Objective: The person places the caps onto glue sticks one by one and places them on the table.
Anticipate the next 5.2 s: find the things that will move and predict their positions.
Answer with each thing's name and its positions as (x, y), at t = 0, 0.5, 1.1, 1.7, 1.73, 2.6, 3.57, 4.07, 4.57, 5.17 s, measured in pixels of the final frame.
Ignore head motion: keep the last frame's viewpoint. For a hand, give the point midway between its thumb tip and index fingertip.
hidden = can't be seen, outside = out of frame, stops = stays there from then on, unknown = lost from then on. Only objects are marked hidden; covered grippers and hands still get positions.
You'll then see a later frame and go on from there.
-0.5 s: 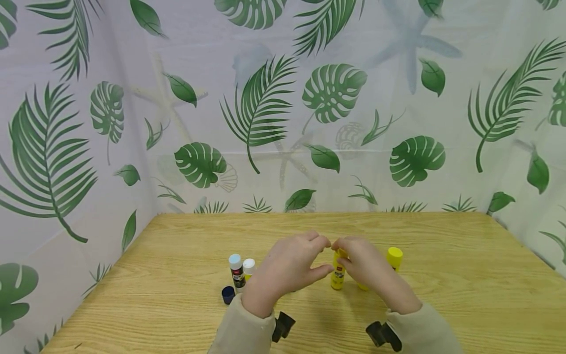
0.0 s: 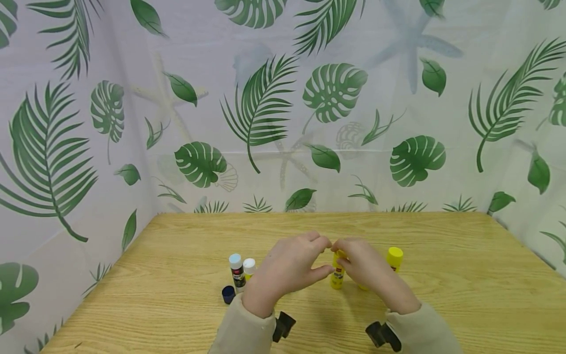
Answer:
left hand: (337, 253) (337, 254) (337, 254) (337, 254) (337, 254) (334, 255) (308, 250) (297, 257) (294, 264) (291, 264)

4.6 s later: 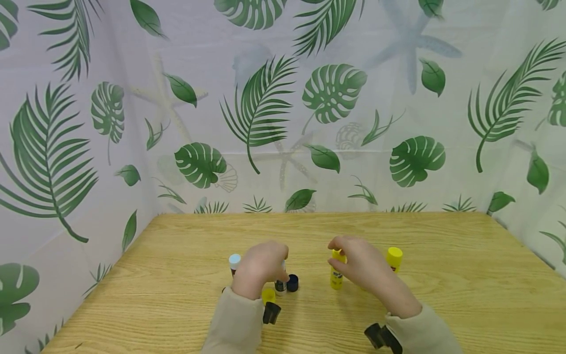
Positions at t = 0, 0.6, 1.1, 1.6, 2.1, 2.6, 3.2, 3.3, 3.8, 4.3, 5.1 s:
black-labelled glue stick: (280, 277) (280, 277) (281, 277) (281, 277) (282, 273) (292, 256) (295, 241) (295, 240) (298, 237) stops
left hand: (294, 264) (291, 264) (290, 264) (289, 264) (290, 261) (300, 248) (306, 235) (305, 235) (308, 228) stops

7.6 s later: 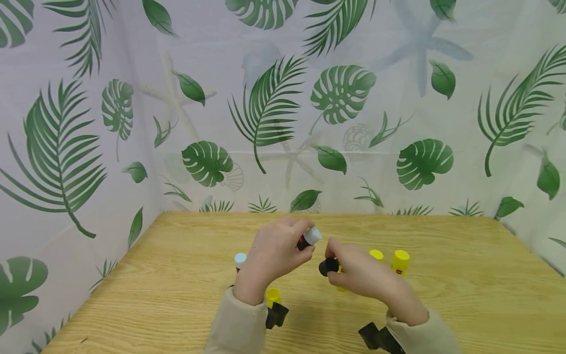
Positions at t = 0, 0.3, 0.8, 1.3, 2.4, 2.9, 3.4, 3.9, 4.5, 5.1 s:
black-labelled glue stick: (305, 240) (308, 241) (309, 241) (310, 243) (312, 247) stops
dark blue glue stick cap: (328, 266) (330, 268) (330, 256) (336, 250) (335, 247) (333, 246) (332, 246) stops
left hand: (318, 232) (320, 234) (321, 234) (323, 236) (329, 239) (330, 243) (328, 248) (327, 251) (324, 251) (325, 246)
right hand: (332, 261) (334, 262) (330, 253) (333, 248) stops

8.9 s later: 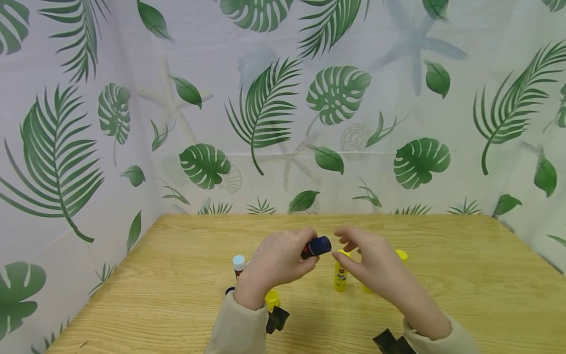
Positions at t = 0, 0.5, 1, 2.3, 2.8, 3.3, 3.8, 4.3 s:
black-labelled glue stick: (308, 250) (309, 248) (308, 233) (316, 266) (318, 269) stops
dark blue glue stick cap: (321, 245) (319, 241) (316, 225) (317, 252) stops
left hand: (322, 246) (324, 239) (323, 224) (327, 254) stops
right hand: (337, 241) (349, 245) (345, 249) (344, 252) stops

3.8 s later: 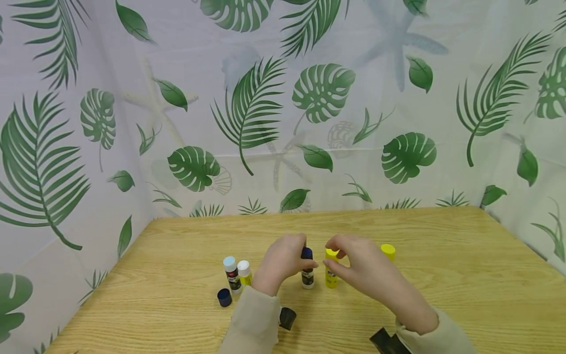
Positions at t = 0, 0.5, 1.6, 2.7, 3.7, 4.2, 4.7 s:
left hand: (318, 253) (318, 254) (318, 245) (282, 252) (267, 263) (261, 259) (262, 258)

